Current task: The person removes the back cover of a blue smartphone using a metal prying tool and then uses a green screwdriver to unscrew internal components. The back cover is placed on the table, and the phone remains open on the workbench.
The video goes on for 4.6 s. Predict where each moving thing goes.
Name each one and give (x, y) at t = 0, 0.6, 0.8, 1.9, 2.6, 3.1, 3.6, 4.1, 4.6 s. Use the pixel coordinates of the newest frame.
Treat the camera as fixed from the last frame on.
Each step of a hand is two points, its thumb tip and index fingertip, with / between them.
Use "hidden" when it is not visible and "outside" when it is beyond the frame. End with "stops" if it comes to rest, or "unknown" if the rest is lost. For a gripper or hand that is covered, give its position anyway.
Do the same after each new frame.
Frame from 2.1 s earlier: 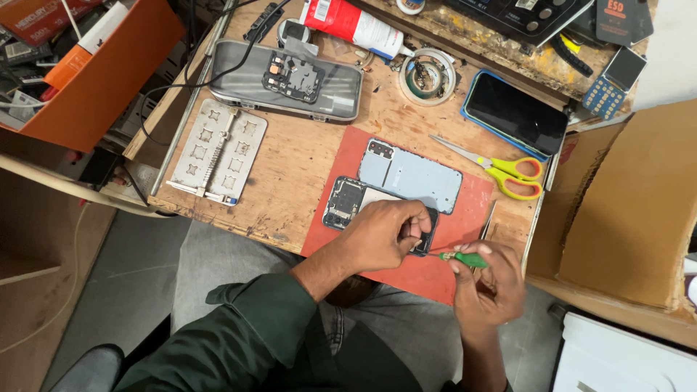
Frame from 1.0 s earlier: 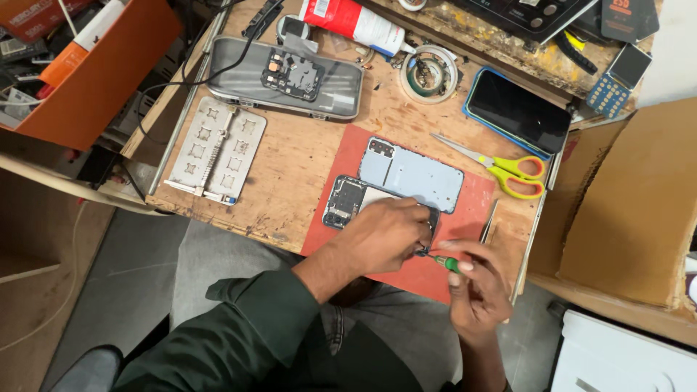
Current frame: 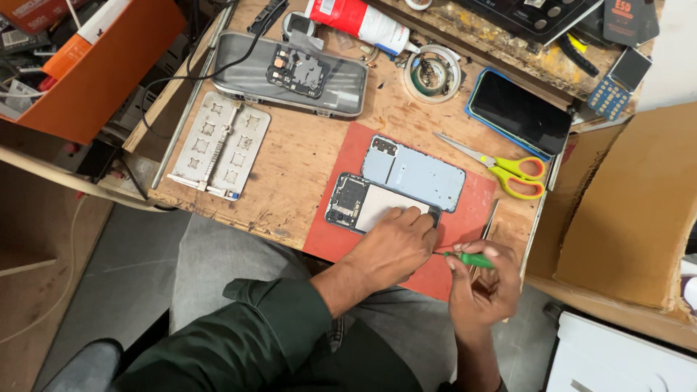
green screwdriver: (463, 257) (508, 263) (486, 250) (472, 261) (452, 261) (448, 261) (452, 259) (451, 264) (458, 258)
left hand: (409, 254)/(421, 241) (407, 257)/(422, 248) (415, 260)/(427, 252) (397, 263)/(404, 216) (394, 260)/(403, 218) stops
right hand: (452, 255)/(492, 244) (500, 255)/(577, 262) (470, 248)/(530, 235) (453, 256)/(514, 252) (452, 260)/(475, 256) (454, 256)/(466, 255) (451, 262)/(472, 253) (462, 266)/(465, 256) (470, 264)/(483, 246)

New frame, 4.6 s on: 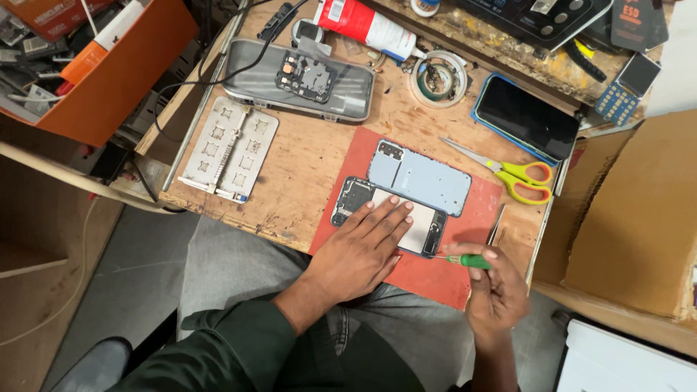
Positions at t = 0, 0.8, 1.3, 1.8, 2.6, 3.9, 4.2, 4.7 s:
green screwdriver: (462, 259) (463, 262) (459, 263) (455, 264) (454, 263) (506, 260) (502, 250) (500, 249)
left hand: (398, 258)/(409, 218) (398, 257)/(408, 219) (398, 256)/(409, 218) (397, 256)/(406, 218) (397, 256)/(406, 218) (422, 264)/(428, 255) (427, 267)/(433, 259) (428, 273)/(426, 268)
right hand: (474, 266)/(487, 247) (464, 270)/(492, 248) (455, 270)/(483, 252) (460, 263)/(471, 253) (446, 278)/(472, 262) (503, 261)/(564, 253) (507, 249)/(558, 239) (507, 248)/(553, 232)

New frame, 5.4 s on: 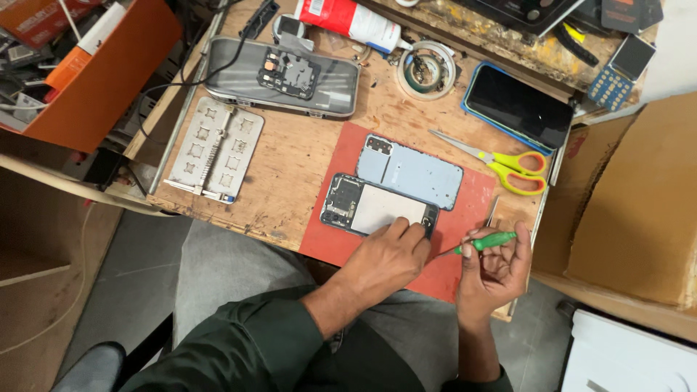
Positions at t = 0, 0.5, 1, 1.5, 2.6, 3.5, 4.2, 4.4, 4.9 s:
green screwdriver: (475, 245) (466, 242) (472, 249) (460, 253) (449, 256) (444, 256) (494, 250) (480, 247) (444, 202)
opened smartphone with exposed battery: (379, 210) (379, 210) (379, 210) (379, 210) (379, 210) (379, 210) (379, 218) (405, 237) (409, 238)
left hand: (410, 257)/(412, 251) (410, 253)/(413, 241) (399, 246)/(402, 228) (402, 259)/(395, 251) (406, 269)/(388, 264) (403, 269)/(394, 260) (331, 238)/(332, 188) (362, 252)/(364, 205) (369, 258)/(381, 197)
right hand: (467, 244)/(520, 223) (457, 242)/(473, 232) (461, 248)/(532, 235) (450, 254)/(503, 247) (450, 256)/(479, 246) (452, 255)/(465, 241) (493, 254)/(565, 244) (480, 252)/(540, 240) (443, 202)/(488, 180)

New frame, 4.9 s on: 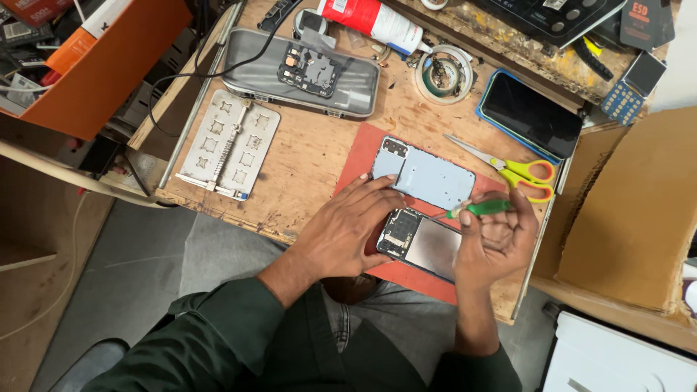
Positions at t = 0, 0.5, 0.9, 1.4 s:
green screwdriver: (468, 210) (446, 215) stops
right hand: (467, 211)/(516, 191) (445, 212)/(473, 200) (445, 215)/(462, 197) (431, 223)/(467, 204)

